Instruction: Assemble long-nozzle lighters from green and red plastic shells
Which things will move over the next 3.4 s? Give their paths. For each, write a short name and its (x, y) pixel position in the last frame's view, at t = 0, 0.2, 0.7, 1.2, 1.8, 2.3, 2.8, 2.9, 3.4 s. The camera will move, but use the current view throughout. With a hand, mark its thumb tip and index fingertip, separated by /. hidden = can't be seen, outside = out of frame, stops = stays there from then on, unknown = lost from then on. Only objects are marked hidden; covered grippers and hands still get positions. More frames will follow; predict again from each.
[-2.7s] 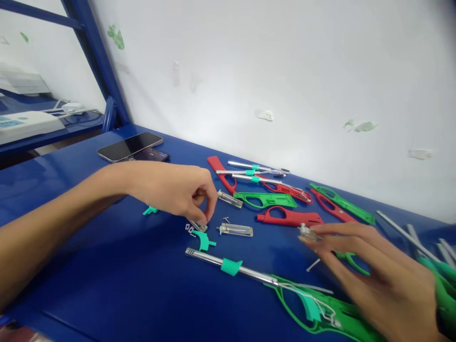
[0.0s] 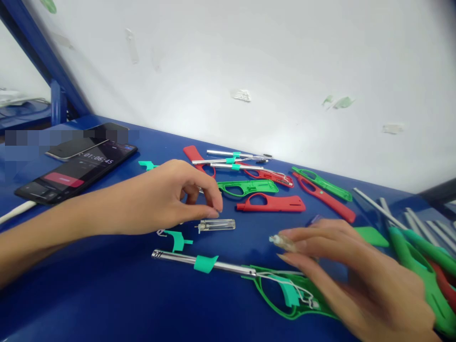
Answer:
clear lighter fuel tank: (291, 245) (289, 253) (292, 247) (290, 249) (293, 252) stops
clear lighter fuel tank: (217, 225) (217, 225) (217, 225) (220, 240) (220, 240) (221, 231) (220, 229) (220, 225) (216, 230)
left hand: (218, 212)/(218, 219) (229, 207)/(231, 215) (218, 215)/(221, 222) (228, 225)/(231, 231) (235, 222)/(234, 236) (227, 223)/(228, 236) (236, 214)/(231, 225) (237, 213)/(232, 223) (234, 210)/(229, 221)
right hand: (294, 250)/(289, 255) (293, 254)/(290, 260) (294, 253)/(290, 251) (293, 258)/(285, 255) (283, 250)/(285, 253) (285, 250)/(285, 253) (286, 253)/(286, 255) stops

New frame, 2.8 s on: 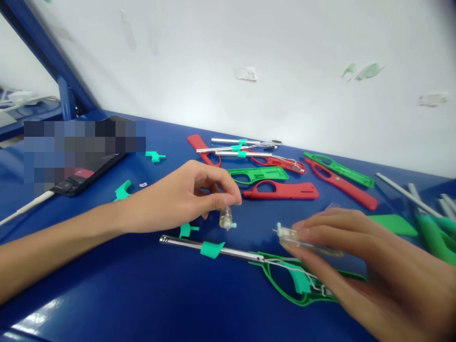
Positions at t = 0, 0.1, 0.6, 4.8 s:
clear lighter fuel tank: (308, 242) (309, 241) (306, 240) (286, 256)
clear lighter fuel tank: (226, 216) (225, 212) (221, 216) (226, 203)
left hand: (241, 200)/(237, 211) (243, 198)/(237, 209) (239, 196)/(235, 207) (255, 245)/(290, 269)

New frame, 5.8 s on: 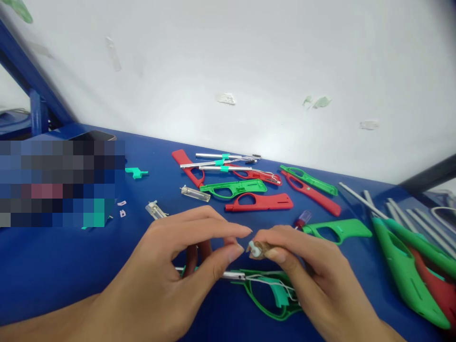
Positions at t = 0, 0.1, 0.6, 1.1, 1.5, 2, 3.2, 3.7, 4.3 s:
clear lighter fuel tank: (262, 250) (261, 251) (255, 258) (255, 258) (266, 246) (261, 248) (250, 271) (252, 269) (265, 256)
left hand: (232, 239)/(260, 237) (231, 238)/(260, 234) (223, 244)/(254, 252) (225, 249)/(254, 255) (201, 226)/(210, 239) (218, 224)/(212, 246) (231, 257)/(237, 277) (249, 263)/(242, 265) (214, 232)/(227, 227)
right hand: (262, 242)/(245, 249) (262, 244)/(245, 250) (255, 254)/(248, 269) (260, 256)/(251, 267) (267, 239)/(257, 250) (252, 250)/(246, 233) unknown

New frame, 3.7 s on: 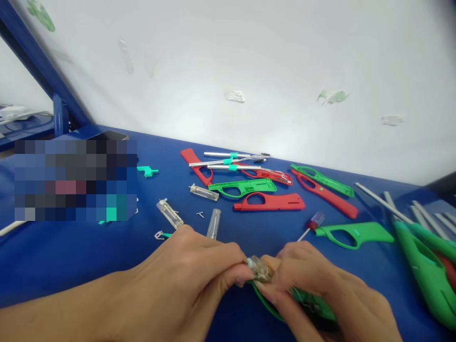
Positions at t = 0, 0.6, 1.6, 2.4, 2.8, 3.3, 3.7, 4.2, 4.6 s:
clear lighter fuel tank: (262, 271) (276, 258) (286, 251) (283, 264) (282, 264) (281, 275) (278, 273) (285, 271) (337, 225)
small metal valve lever: hidden hidden (242, 234) (248, 242) (248, 246) (246, 251) (244, 250) (251, 247) (298, 214)
left hand: (260, 265)/(251, 266) (224, 232)/(237, 228) (247, 233)/(242, 242) (238, 233)/(245, 244) (238, 238)/(239, 246) (221, 241)/(201, 280) (216, 246)/(205, 293) (227, 234)/(212, 275) (238, 273)/(268, 264)
right hand: (265, 279)/(273, 291) (268, 262)/(266, 247) (271, 256)/(262, 240) (272, 264)/(255, 241) (269, 263)/(256, 244) (269, 275)/(247, 256) (260, 280)/(245, 258) (262, 271)/(248, 248) (314, 225)/(300, 219)

